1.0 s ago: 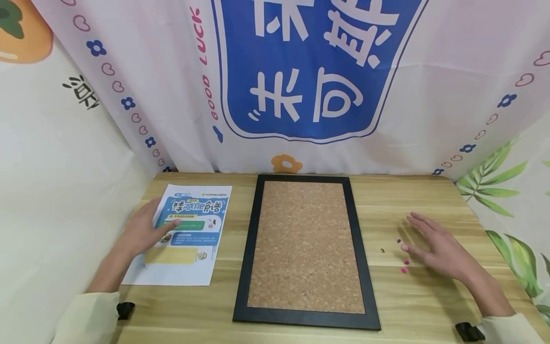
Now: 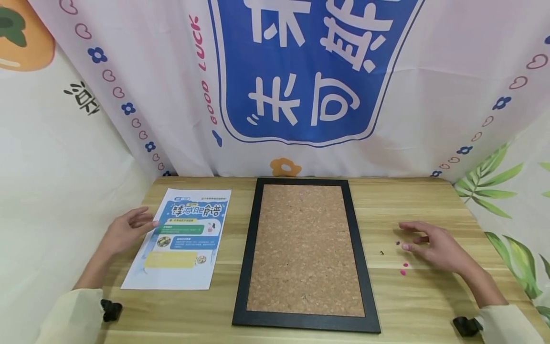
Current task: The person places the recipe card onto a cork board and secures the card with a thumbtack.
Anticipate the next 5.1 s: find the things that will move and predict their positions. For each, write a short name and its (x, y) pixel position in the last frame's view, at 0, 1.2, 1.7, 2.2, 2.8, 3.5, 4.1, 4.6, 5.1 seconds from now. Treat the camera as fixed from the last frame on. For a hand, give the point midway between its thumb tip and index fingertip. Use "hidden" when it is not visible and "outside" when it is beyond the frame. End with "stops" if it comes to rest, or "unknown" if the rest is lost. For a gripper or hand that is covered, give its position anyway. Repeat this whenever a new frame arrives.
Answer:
printed recipe card: (182, 236) (191, 239) (195, 238) (197, 232) (200, 222) (244, 224) (271, 228) (287, 232) (298, 234)
purple thumbtack: (398, 243) (396, 242) (394, 242) (392, 242) (388, 240) (383, 241) (379, 242) (373, 242) (365, 245)
left hand: (146, 213) (154, 219) (160, 214) (157, 207) (159, 199) (202, 202) (229, 207) (246, 211) (256, 211)
right hand: (392, 234) (386, 243) (385, 243) (383, 242) (378, 241) (374, 240) (370, 241) (363, 241) (356, 244)

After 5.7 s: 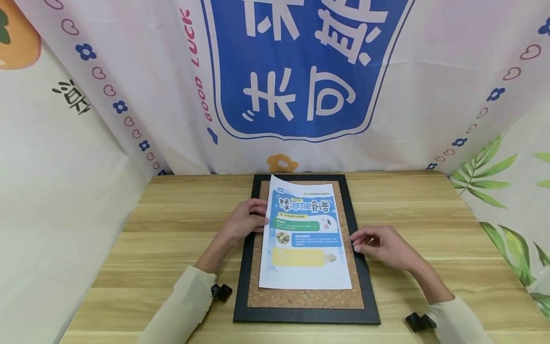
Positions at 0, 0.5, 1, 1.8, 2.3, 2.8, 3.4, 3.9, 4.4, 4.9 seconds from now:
purple thumbtack: (353, 244) (346, 249) (340, 254) (337, 262) (337, 266) (330, 266) (320, 253) (318, 237) (309, 221) (300, 210)
right hand: (344, 244) (337, 249) (332, 254) (329, 262) (328, 267) (321, 267) (312, 255) (310, 239) (301, 223) (290, 211)

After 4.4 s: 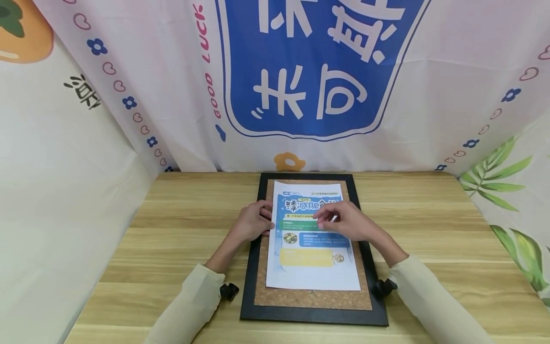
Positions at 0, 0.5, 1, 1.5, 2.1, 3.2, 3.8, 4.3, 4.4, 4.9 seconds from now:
purple thumbtack: (317, 221) (308, 209) (299, 200) (294, 194) (290, 191) (286, 186) (281, 186) stops
right hand: (309, 222) (298, 210) (290, 201) (285, 194) (281, 190) (277, 185) (273, 185) stops

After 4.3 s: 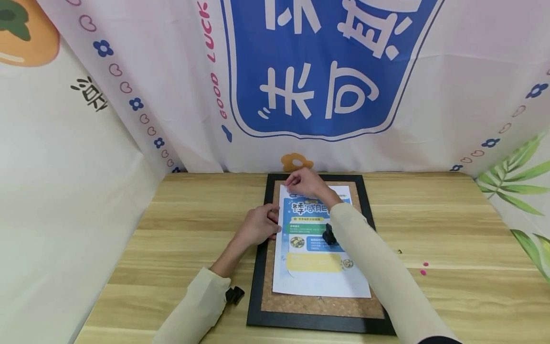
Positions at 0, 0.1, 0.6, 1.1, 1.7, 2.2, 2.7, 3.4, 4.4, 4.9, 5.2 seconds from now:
right hand: (279, 187) (279, 188) (279, 186) (278, 186) (285, 184) (303, 188) (321, 197) (349, 212) (374, 231) (384, 241) (387, 243)

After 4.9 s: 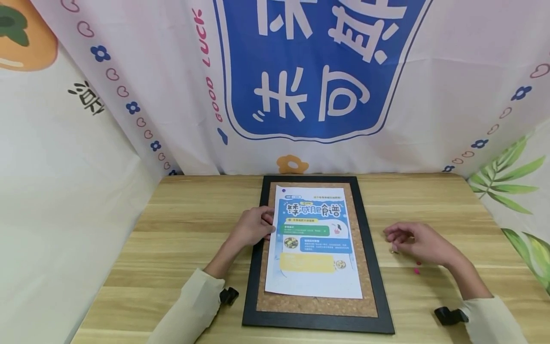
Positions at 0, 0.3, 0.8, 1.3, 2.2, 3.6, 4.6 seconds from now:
black thumbtack: (393, 250) (393, 251) (388, 253) (384, 251) (378, 240) (357, 213) (344, 199)
right hand: (378, 240) (380, 243) (377, 253) (372, 251) (368, 238) (348, 212) (336, 198)

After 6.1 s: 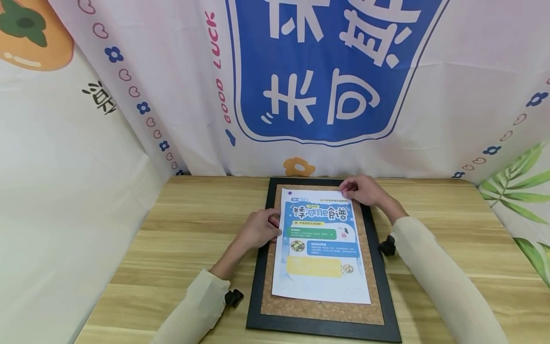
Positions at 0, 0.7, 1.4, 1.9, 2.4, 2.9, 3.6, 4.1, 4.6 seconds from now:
right hand: (334, 192) (331, 191) (326, 190) (325, 191) (326, 191) (325, 190) (326, 190) (333, 194) (347, 206)

